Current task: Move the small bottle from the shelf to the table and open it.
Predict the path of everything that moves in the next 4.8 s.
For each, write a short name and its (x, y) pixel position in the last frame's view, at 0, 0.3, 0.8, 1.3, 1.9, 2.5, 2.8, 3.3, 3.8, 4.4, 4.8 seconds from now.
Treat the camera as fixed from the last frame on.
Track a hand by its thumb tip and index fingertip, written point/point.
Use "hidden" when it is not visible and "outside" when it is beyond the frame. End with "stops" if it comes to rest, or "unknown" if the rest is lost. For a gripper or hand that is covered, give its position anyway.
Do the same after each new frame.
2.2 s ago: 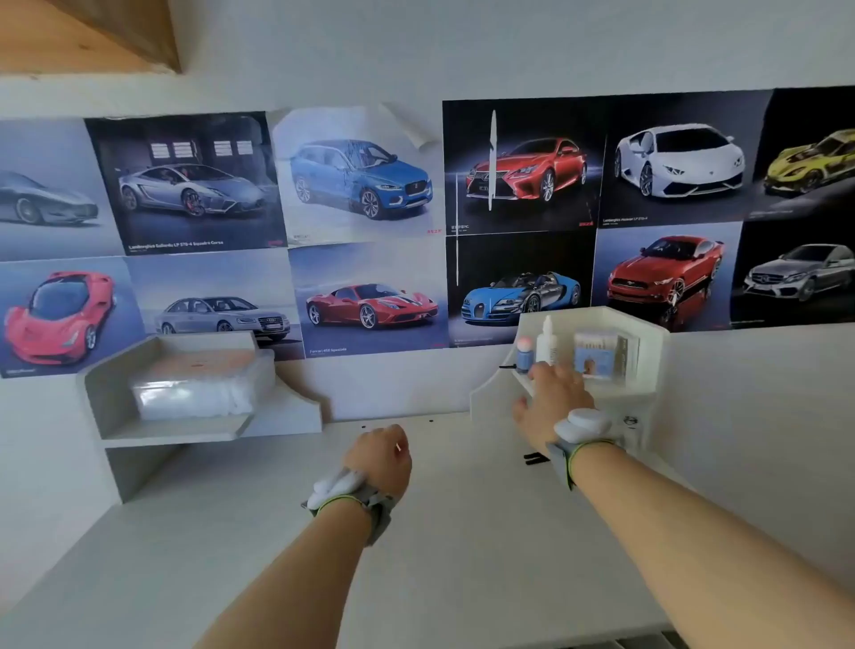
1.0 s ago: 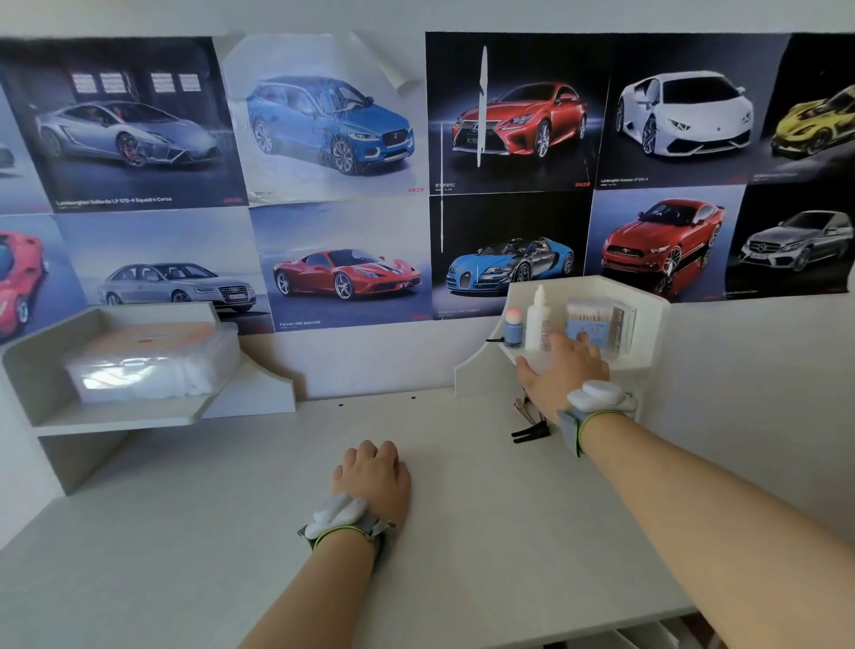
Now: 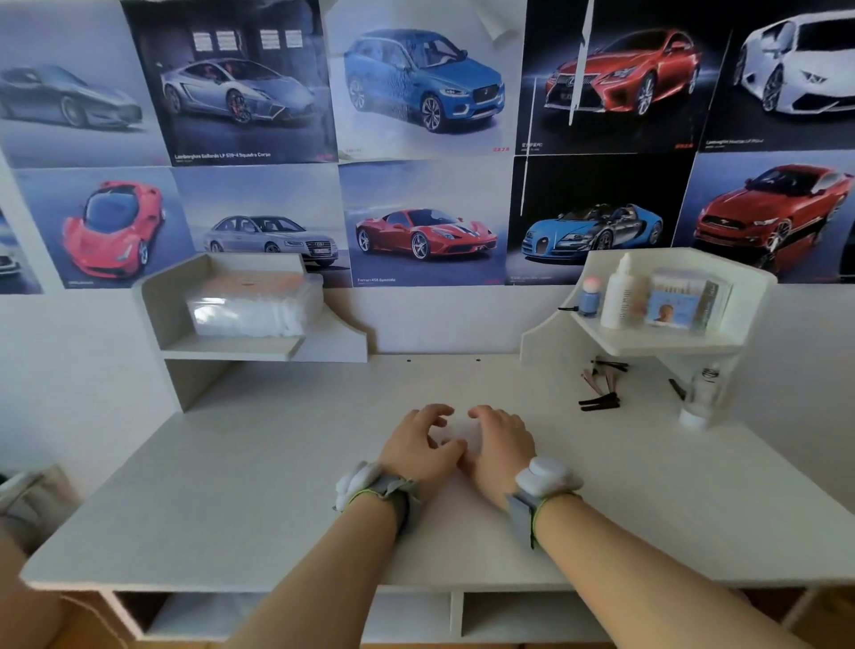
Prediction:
clear plastic lens case: (457, 432) (454, 443) (456, 438) (462, 431) (463, 430) (459, 430) (444, 444) (440, 453) stops
left hand: (461, 441)/(457, 411) (459, 450)/(461, 427) (457, 445)/(451, 417) (460, 426)/(457, 431) (463, 424)/(452, 435) (454, 421)/(447, 435) (423, 410)/(424, 438) (415, 408)/(414, 430) (414, 415)/(412, 421) (421, 446)/(423, 436) (435, 447)/(429, 437)
right hand: (453, 438)/(469, 408) (452, 451)/(458, 417) (468, 445)/(461, 413) (465, 421)/(462, 403) (463, 418)/(470, 409) (469, 418)/(468, 408) (470, 431)/(462, 412) (464, 447)/(448, 432) (456, 452)/(446, 437) (446, 451)/(451, 439) (446, 451)/(452, 441)

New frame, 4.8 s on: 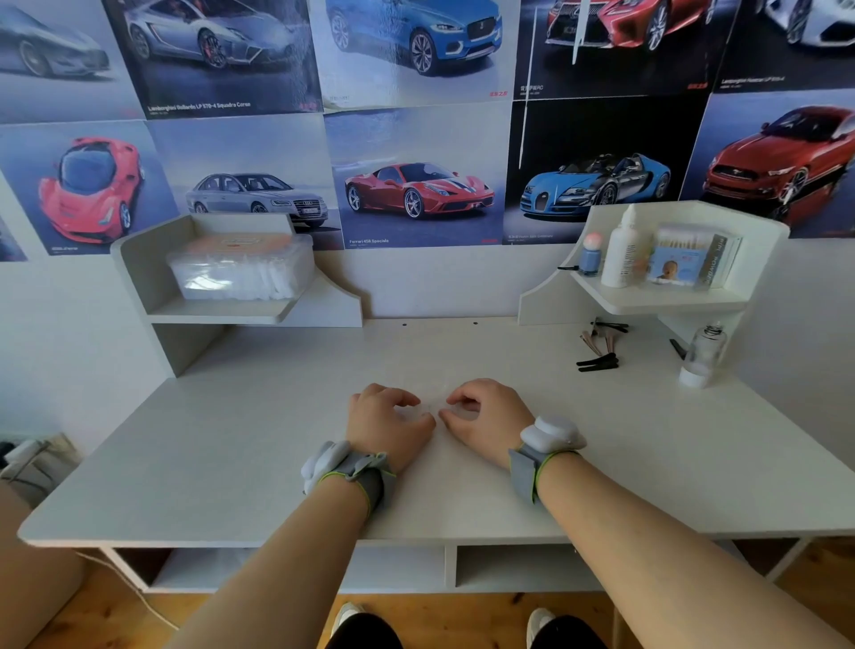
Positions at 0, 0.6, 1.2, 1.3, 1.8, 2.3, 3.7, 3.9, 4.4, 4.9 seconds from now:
clear plastic lens case: (433, 412) (435, 408) (432, 407) (434, 408) (440, 412) (438, 415) (442, 429) stops
left hand: (428, 408)/(422, 399) (426, 410)/(425, 396) (425, 409)/(427, 392) (428, 411)/(426, 390) (420, 421)/(425, 402) (420, 420)/(426, 405) (445, 437)/(434, 437) (445, 435)/(434, 435) (425, 420)/(419, 411) (438, 440)/(435, 417)
right hand: (440, 412)/(446, 403) (443, 411)/(447, 398) (444, 406)/(443, 398) (447, 403)/(447, 396) (461, 391)/(457, 384) (454, 414)/(453, 416) (448, 439)/(454, 427) stops

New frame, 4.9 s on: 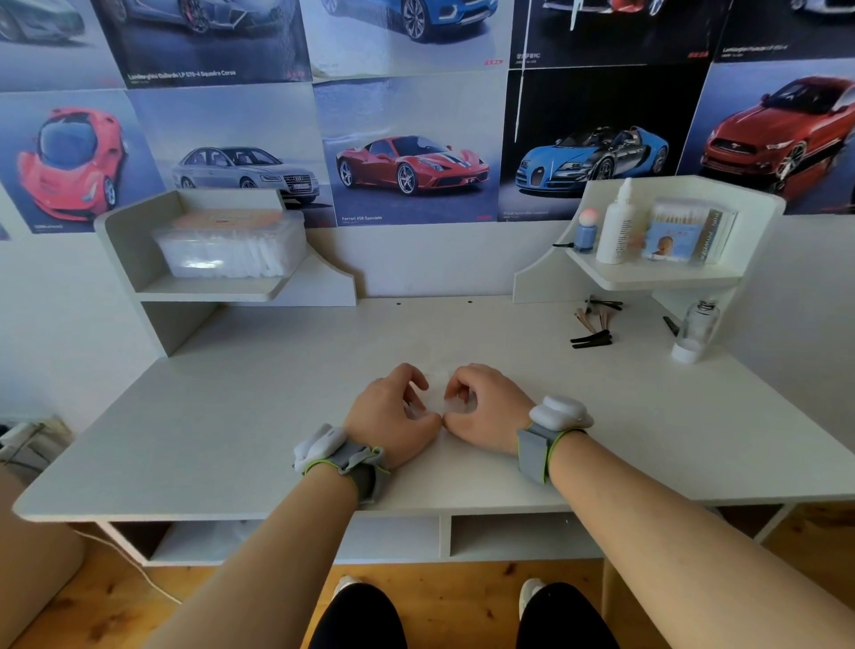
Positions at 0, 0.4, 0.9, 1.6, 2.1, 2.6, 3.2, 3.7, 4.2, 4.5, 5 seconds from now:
small translucent tweezers: hidden hidden hidden hidden hidden hidden (432, 376) (432, 378) (438, 368) (481, 342) (536, 350)
left hand: (433, 415)/(430, 392) (430, 416)/(425, 398) (431, 415)/(424, 400) (432, 406)/(428, 402) (381, 376)/(400, 371) (387, 384)/(413, 379) (392, 388)/(417, 384) (395, 385)/(418, 383) (407, 386)/(417, 384) (406, 385)/(414, 389) (398, 379)/(407, 377)
right hand: (444, 414)/(448, 400) (443, 411)/(438, 404) (467, 389)/(454, 391) (462, 384)/(453, 385) (459, 378)/(450, 373) (450, 367)/(435, 363) (439, 371)/(434, 376) (431, 377)/(432, 380) (442, 358)/(448, 362) (478, 348)/(480, 342) (523, 358)/(522, 346)

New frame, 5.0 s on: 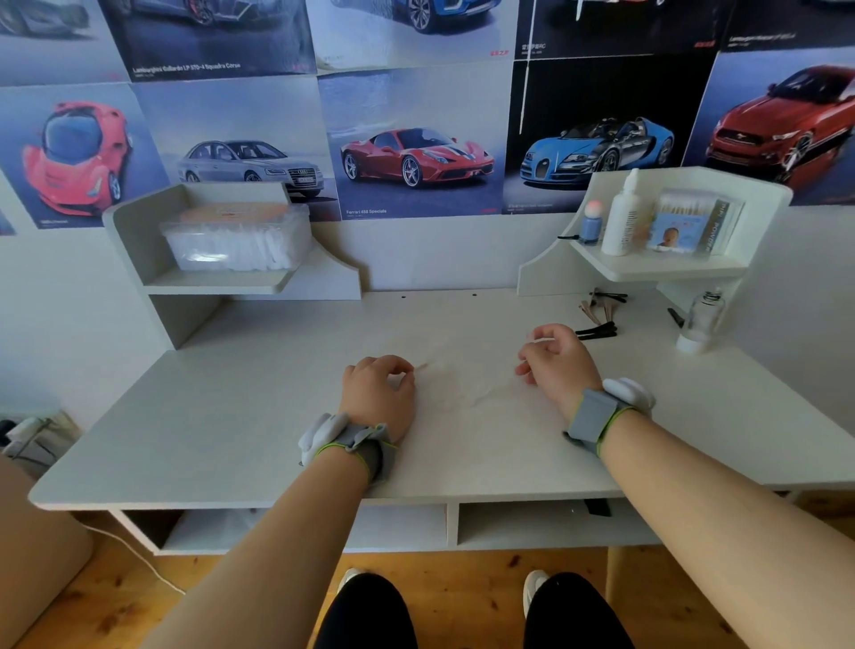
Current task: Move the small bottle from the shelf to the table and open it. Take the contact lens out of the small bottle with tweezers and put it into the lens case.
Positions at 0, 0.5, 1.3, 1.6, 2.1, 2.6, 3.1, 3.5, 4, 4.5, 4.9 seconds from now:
small clear bottle: (700, 322) (700, 322) (700, 322) (699, 316) (684, 317) (570, 346) (491, 398) (439, 400) (399, 398) stops
small translucent tweezers: (541, 341) (554, 344) hidden hidden hidden hidden (519, 397) (466, 404) (463, 377) (459, 349) (425, 353)
dark-rimmed contact lens: hidden hidden hidden hidden hidden (577, 320) (495, 372) (439, 380) (399, 376) (403, 383) (405, 381)
left hand: (404, 371)/(413, 369) (412, 343)/(410, 334) (580, 379)/(584, 385) (580, 382)/(584, 388) (575, 392)/(585, 395) (551, 411)/(545, 403) (511, 436)/(485, 391) (442, 426)/(435, 397) (414, 416)/(396, 384) stops
right hand: (529, 349)/(528, 338) (540, 352)/(539, 347) (692, 313)/(723, 315) (684, 306)/(719, 301) (671, 308)/(678, 317) (555, 337)/(566, 336) (475, 395)/(478, 383) (420, 409)/(421, 394) (449, 370)/(434, 374) (453, 355)/(432, 340) (428, 340)/(417, 330)

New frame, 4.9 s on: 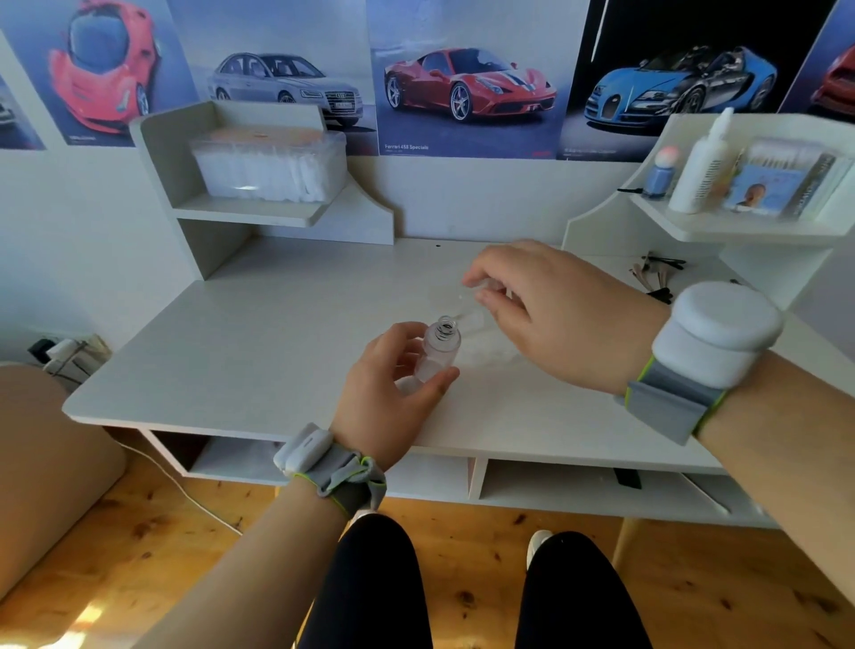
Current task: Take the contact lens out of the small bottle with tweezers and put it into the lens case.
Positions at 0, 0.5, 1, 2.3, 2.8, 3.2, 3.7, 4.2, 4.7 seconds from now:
right hand: (480, 282)/(466, 271) (461, 297)/(457, 286) (454, 301)/(451, 296) (466, 306)/(471, 303) (462, 307)/(463, 305) (472, 303)/(465, 299) (479, 300)/(468, 298) (472, 300)/(469, 299) (464, 298)/(459, 306)

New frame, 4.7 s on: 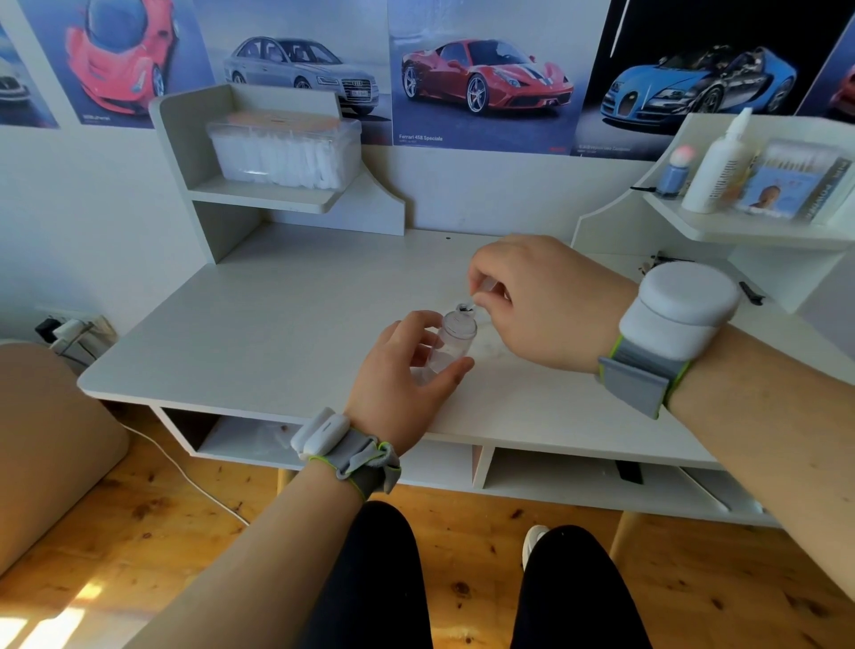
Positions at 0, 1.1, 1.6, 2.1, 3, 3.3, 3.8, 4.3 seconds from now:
small translucent tweezers: (484, 289) (490, 278) (476, 299) (479, 299) (486, 288) (488, 281) stops
right hand: (478, 287)/(473, 294) (484, 274)/(478, 279) (465, 302)/(461, 305) (468, 298)/(465, 302) (482, 284)/(476, 288) (482, 277)/(476, 281) (487, 271)/(481, 273) (482, 278)/(479, 282)

